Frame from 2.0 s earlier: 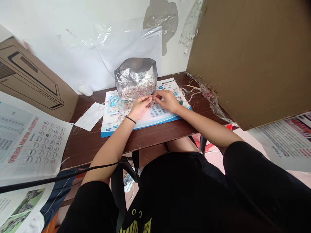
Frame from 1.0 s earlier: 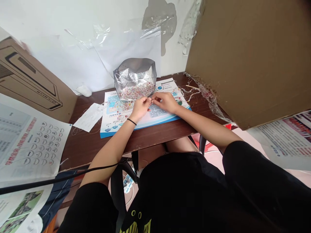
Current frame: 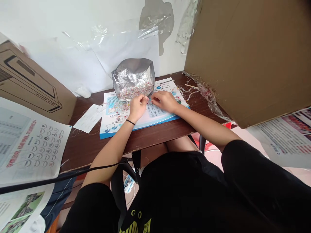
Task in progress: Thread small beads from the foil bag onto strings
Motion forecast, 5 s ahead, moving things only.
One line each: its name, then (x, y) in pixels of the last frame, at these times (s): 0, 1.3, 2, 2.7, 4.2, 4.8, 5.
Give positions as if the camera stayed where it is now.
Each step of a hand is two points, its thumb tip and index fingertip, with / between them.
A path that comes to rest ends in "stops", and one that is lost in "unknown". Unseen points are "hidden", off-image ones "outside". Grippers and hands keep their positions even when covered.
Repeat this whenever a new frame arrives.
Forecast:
left hand: (146, 97)/(147, 101) (120, 86)/(120, 94) (146, 97)/(146, 102) (142, 97)/(144, 101) (133, 98)/(136, 101) (143, 96)/(144, 94) (151, 97)/(150, 97)
right hand: (153, 100)/(152, 101) (169, 89)/(166, 90) (155, 94)/(152, 96) (153, 102)/(151, 103) (152, 101)/(152, 104) (154, 97)/(154, 100) (153, 95)/(154, 98)

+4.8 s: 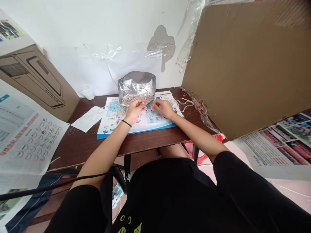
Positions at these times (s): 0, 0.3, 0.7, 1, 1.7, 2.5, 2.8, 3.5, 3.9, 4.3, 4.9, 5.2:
left hand: (144, 103)/(145, 102) (151, 105)/(150, 105) (151, 108)/(151, 105) (151, 108)/(151, 105) (152, 106)/(151, 106) (152, 107)/(151, 106) (152, 106)/(151, 107) (146, 103)/(147, 107) (132, 93)/(133, 100) (129, 93)/(129, 98) (132, 94)/(132, 99) (141, 96)/(139, 102)
right hand: (154, 105)/(153, 108) (153, 104)/(153, 106) (154, 105)/(154, 108) (155, 106)/(154, 108) (154, 106)/(153, 109) (154, 106)/(152, 108) (153, 106)/(151, 107) (154, 106)/(152, 106) (162, 102)/(160, 102) (168, 100)/(165, 100) stops

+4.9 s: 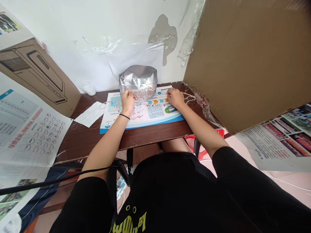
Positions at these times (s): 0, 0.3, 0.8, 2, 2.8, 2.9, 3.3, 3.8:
left hand: (133, 88)/(133, 94) (141, 91)/(140, 96) (150, 98)/(150, 102) (138, 100)/(138, 101) (153, 102)/(150, 101) stops
right hand: (170, 95)/(167, 96) (170, 95)/(166, 96) (148, 101)/(149, 99) (152, 103)/(153, 104) (155, 97)/(156, 100) (155, 97)/(155, 100) (155, 97)/(155, 100) (153, 99)/(154, 102)

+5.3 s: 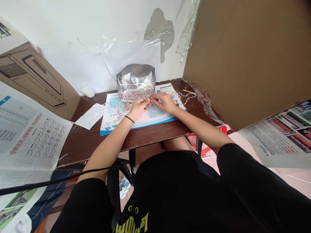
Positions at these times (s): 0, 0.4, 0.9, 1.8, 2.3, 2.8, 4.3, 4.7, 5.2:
left hand: (152, 97)/(150, 102) (137, 90)/(138, 95) (120, 93)/(119, 96) (151, 101)/(152, 104) (150, 101)/(152, 104) (140, 100)/(142, 102) (152, 102)/(151, 101) (150, 101)/(150, 99) (150, 100)/(150, 99)
right hand: (152, 100)/(150, 101) (158, 97)/(156, 98) (167, 94)/(165, 95) (153, 98)/(151, 97) (153, 102)/(153, 103) (155, 103)/(155, 105) (156, 99)/(155, 101) (154, 99)/(154, 101) (154, 97)/(155, 100)

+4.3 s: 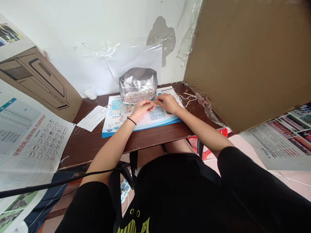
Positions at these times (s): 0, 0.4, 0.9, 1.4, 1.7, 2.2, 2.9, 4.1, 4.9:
left hand: (154, 104)/(153, 104) (152, 103)/(152, 102) (152, 102)/(152, 101) (153, 101)/(153, 102) (153, 101)/(153, 102) (154, 101)/(154, 105) (125, 87)/(131, 94) (143, 101)/(145, 100) (143, 101)/(145, 102)
right hand: (158, 102)/(157, 103) (156, 101)/(155, 103) (157, 100)/(157, 102) (155, 101)/(157, 103) (156, 101)/(156, 104) (154, 104)/(152, 105) (167, 97)/(165, 99) (156, 102)/(155, 104) (155, 104)/(153, 106)

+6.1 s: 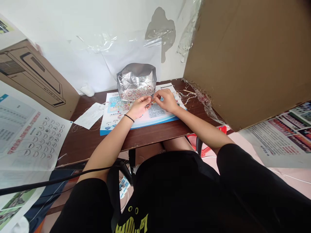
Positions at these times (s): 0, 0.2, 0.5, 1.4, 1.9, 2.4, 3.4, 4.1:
left hand: (152, 98)/(150, 99) (152, 97)/(150, 99) (151, 97)/(149, 99) (153, 97)/(151, 100) (147, 94)/(145, 99) (124, 88)/(125, 90) (148, 100)/(148, 104) (141, 101)/(140, 102)
right hand: (155, 97)/(155, 100) (154, 98)/(155, 100) (154, 98)/(155, 101) (152, 99)/(151, 99) (155, 97)/(153, 98) (164, 94)/(162, 95) (152, 101)/(151, 103) (154, 99)/(153, 102)

